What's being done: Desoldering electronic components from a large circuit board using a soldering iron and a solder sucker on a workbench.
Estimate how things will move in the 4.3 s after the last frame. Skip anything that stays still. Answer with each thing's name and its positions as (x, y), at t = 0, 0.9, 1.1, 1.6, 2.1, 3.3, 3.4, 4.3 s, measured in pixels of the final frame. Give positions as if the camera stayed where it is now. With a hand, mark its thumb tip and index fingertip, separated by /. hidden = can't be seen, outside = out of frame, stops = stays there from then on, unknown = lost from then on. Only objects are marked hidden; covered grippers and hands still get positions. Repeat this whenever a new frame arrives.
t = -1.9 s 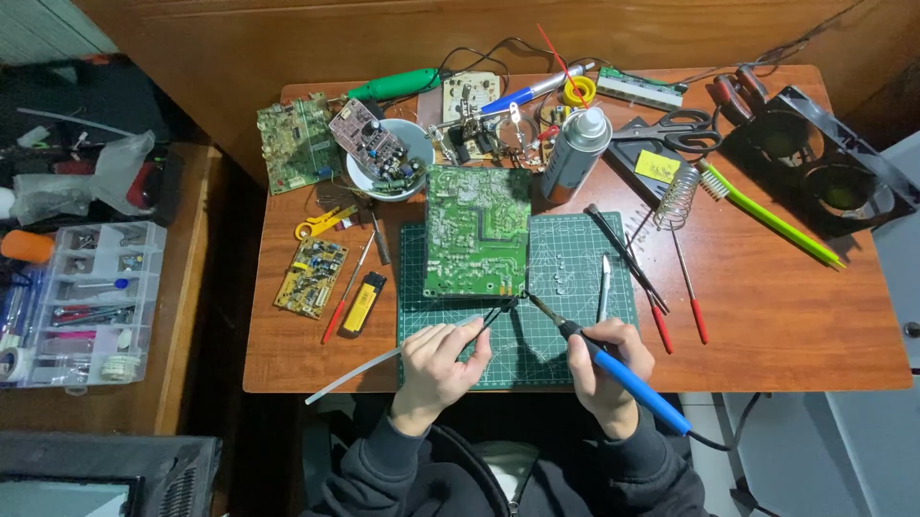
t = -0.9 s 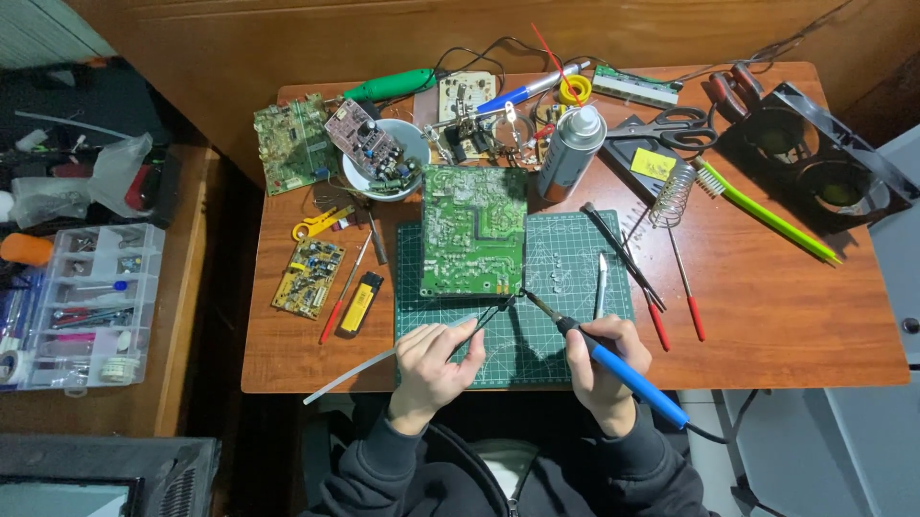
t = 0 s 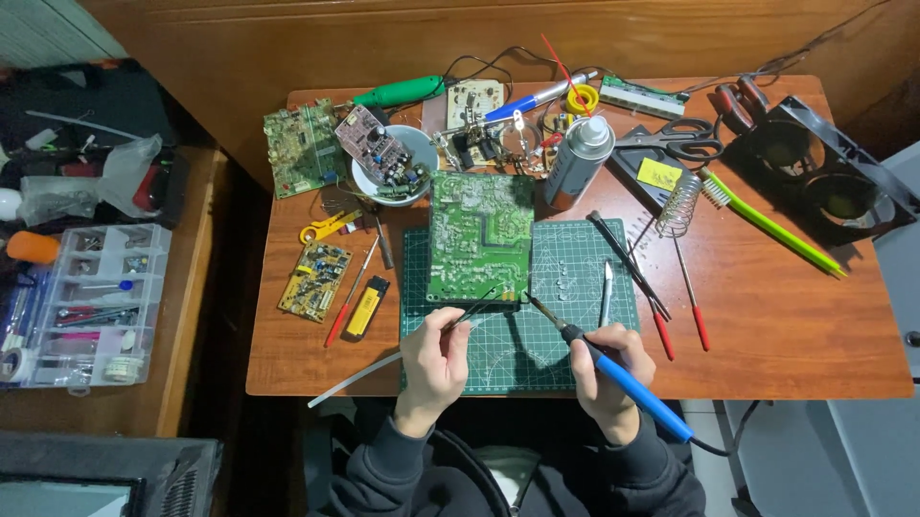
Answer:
blue-handled soldering iron: (609, 368) (612, 360) (612, 360) (616, 349) (617, 366) (608, 372) (608, 371) (617, 369)
black curved tweezers: (469, 312) (462, 307) (463, 304) (447, 310) (433, 316) (441, 324) stops
left hand: (464, 327)/(461, 314) (456, 323)/(459, 305) (454, 320)/(452, 309) (469, 301)/(429, 271) (463, 312)/(432, 313) (463, 314)/(431, 321) stops
right hand: (577, 341)/(589, 343) (582, 334)/(596, 331) (581, 337)/(592, 324) (584, 328)/(596, 322) (583, 338)/(592, 340) (572, 344)/(581, 349) (571, 343)/(581, 346) (586, 340)/(595, 342)

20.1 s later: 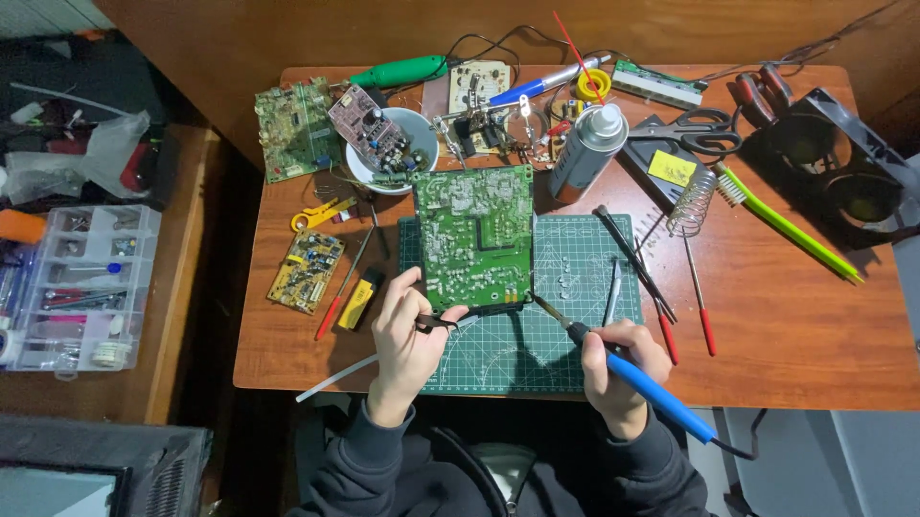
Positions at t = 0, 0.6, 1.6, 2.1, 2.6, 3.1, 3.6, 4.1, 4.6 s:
large green circuit board: (474, 237) (477, 240) (472, 265) (471, 266) (471, 266) (470, 267) (480, 266) stops
blue-handled soldering iron: (621, 368) (629, 364) (639, 366) (637, 367) (633, 369) (639, 381) (642, 392) stops
black curved tweezers: (434, 322) (434, 325) (427, 340) (417, 314) (399, 301) (413, 304) (423, 297) stops
left hand: (460, 311)/(421, 322) (461, 312)/(422, 326) (466, 334)/(422, 338) (420, 318)/(413, 312) (427, 305)/(423, 274) (479, 326)/(447, 283) (481, 328)/(456, 297) (481, 329)/(458, 305) (482, 330)/(459, 307)
right hand: (593, 332)/(596, 341) (603, 333)/(605, 338) (617, 338)/(618, 337) (614, 338)/(617, 339) (607, 341)/(610, 342) (612, 347)/(613, 356) (609, 356)/(613, 365) (607, 360)/(611, 369) (607, 361)/(611, 372)

